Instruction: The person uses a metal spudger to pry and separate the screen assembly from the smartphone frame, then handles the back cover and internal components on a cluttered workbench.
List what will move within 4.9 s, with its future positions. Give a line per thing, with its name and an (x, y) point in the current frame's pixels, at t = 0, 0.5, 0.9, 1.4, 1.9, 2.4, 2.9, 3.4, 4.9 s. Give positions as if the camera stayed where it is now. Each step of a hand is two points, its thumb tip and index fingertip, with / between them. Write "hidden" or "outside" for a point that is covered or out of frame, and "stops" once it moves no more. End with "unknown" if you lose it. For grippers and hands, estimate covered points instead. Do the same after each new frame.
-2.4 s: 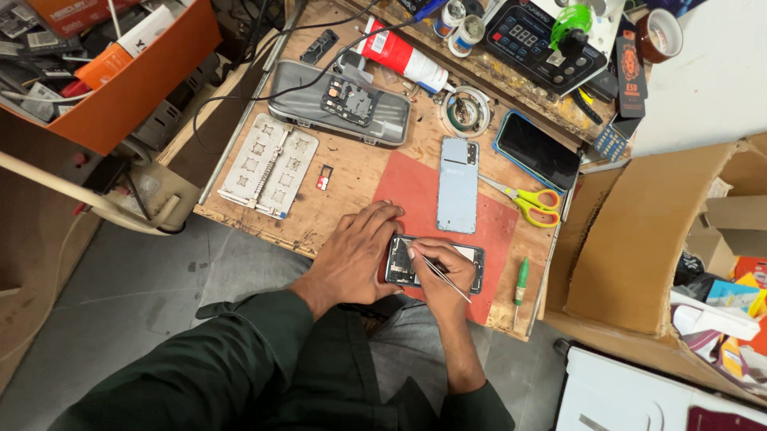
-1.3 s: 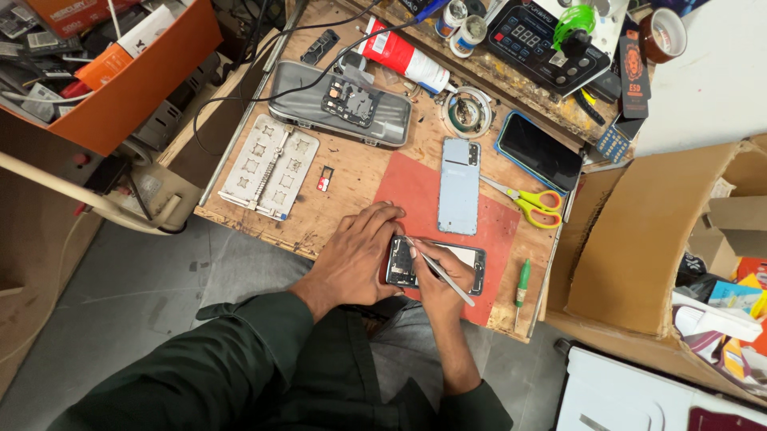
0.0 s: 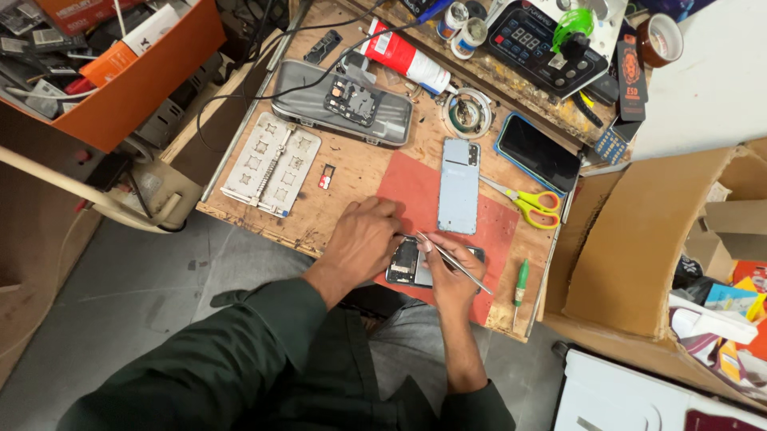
metal tweezers: (455, 263) (453, 260) (457, 261) (452, 260) (461, 246) (486, 247) (521, 258) (460, 248) (444, 257)
left hand: (397, 243)/(399, 233) (389, 243)/(397, 233) (377, 231)/(370, 225) (391, 293)/(393, 226) (393, 287)/(396, 227) stops
right hand: (428, 243)/(431, 233) (426, 242)/(430, 232) (428, 242)/(430, 237) (426, 245)/(427, 236) (439, 235)/(442, 234) (460, 234)/(464, 234) (490, 240)/(497, 242) (431, 234)/(436, 235) (408, 246)/(409, 247)

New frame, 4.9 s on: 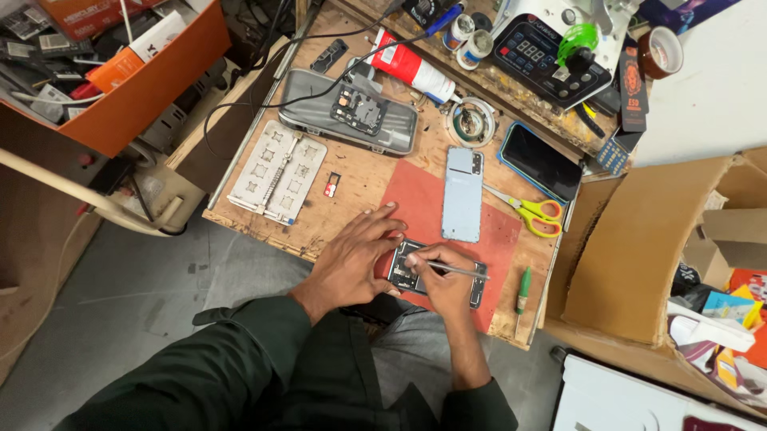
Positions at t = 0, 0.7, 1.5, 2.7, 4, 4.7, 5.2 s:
left hand: (393, 297)/(400, 242) (395, 301)/(400, 249) (395, 300)/(398, 249) (396, 298)/(400, 248) (397, 297)/(402, 247) (395, 281)/(403, 243) (398, 260)/(397, 250)
right hand: (411, 256)/(413, 256) (414, 254)/(415, 252) (414, 254)/(413, 253) (415, 252)/(415, 250) (415, 253)/(414, 253) (417, 254)/(414, 254) (428, 250)/(426, 255)

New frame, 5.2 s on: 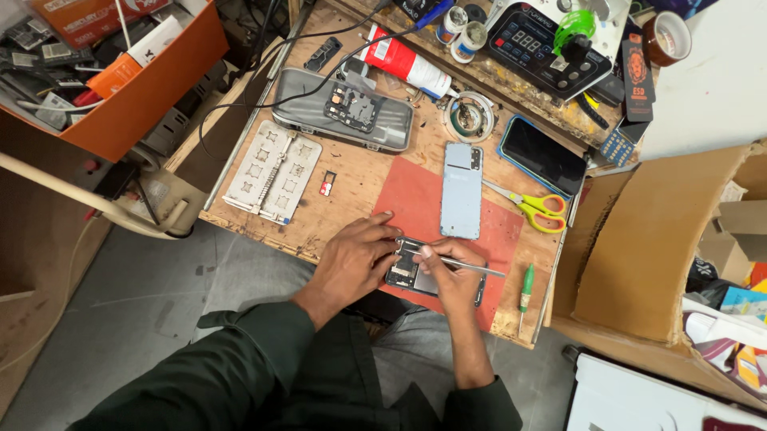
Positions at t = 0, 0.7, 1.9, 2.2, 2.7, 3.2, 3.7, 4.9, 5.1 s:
metal tweezers: (460, 265) (463, 262) (444, 271) (443, 270) (443, 280) (443, 283) (444, 282) (449, 319) (441, 319)
left hand: (396, 258)/(395, 248) (385, 253)/(382, 247) (391, 293)/(403, 238) stops
right hand: (427, 248)/(426, 253) (431, 246)/(431, 250) (409, 262)/(411, 259) (407, 264)/(410, 263) (405, 271)/(408, 270) (403, 277)/(406, 277) (407, 280)/(414, 286) (411, 295)/(414, 295) (411, 297)/(415, 294)

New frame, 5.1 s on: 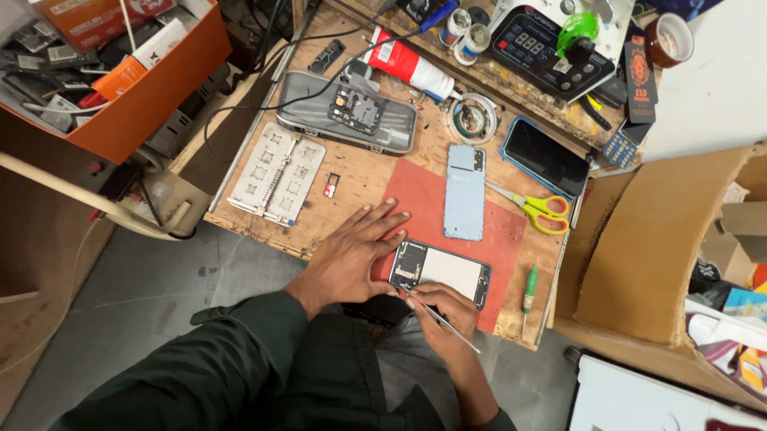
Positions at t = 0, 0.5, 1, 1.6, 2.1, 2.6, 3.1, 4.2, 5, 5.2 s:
metal tweezers: (441, 320) (456, 318) (469, 308) (473, 289) (496, 297) (496, 295) (481, 293) (487, 301) (504, 303) (497, 301)
right hand: (411, 298)/(415, 295) (423, 299)/(427, 293) (444, 299)/(444, 294) (444, 279)/(443, 287) (468, 287)/(469, 293) (462, 288)/(459, 293) (452, 289)/(451, 294) (461, 294)/(461, 299) (474, 296)/(472, 301) (472, 296)/(471, 302)

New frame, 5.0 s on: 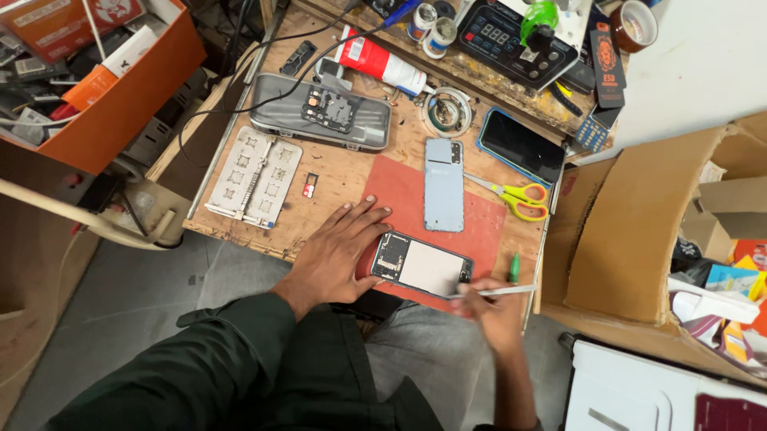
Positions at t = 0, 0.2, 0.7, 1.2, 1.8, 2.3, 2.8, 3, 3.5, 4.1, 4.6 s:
metal tweezers: (493, 292) (485, 291) (500, 290) (504, 292) (488, 291) (510, 288) (494, 291) (504, 286) (509, 286) (476, 340) (492, 305)
right hand: (462, 288)/(461, 293) (461, 288)/(460, 294) (467, 285)/(465, 292) (472, 285)/(470, 293) (462, 287)/(461, 295) (479, 282)/(479, 293) (475, 284)/(475, 299) (479, 281)/(478, 296) (485, 279)/(485, 295) (474, 332)/(467, 320) (487, 317)/(496, 301)

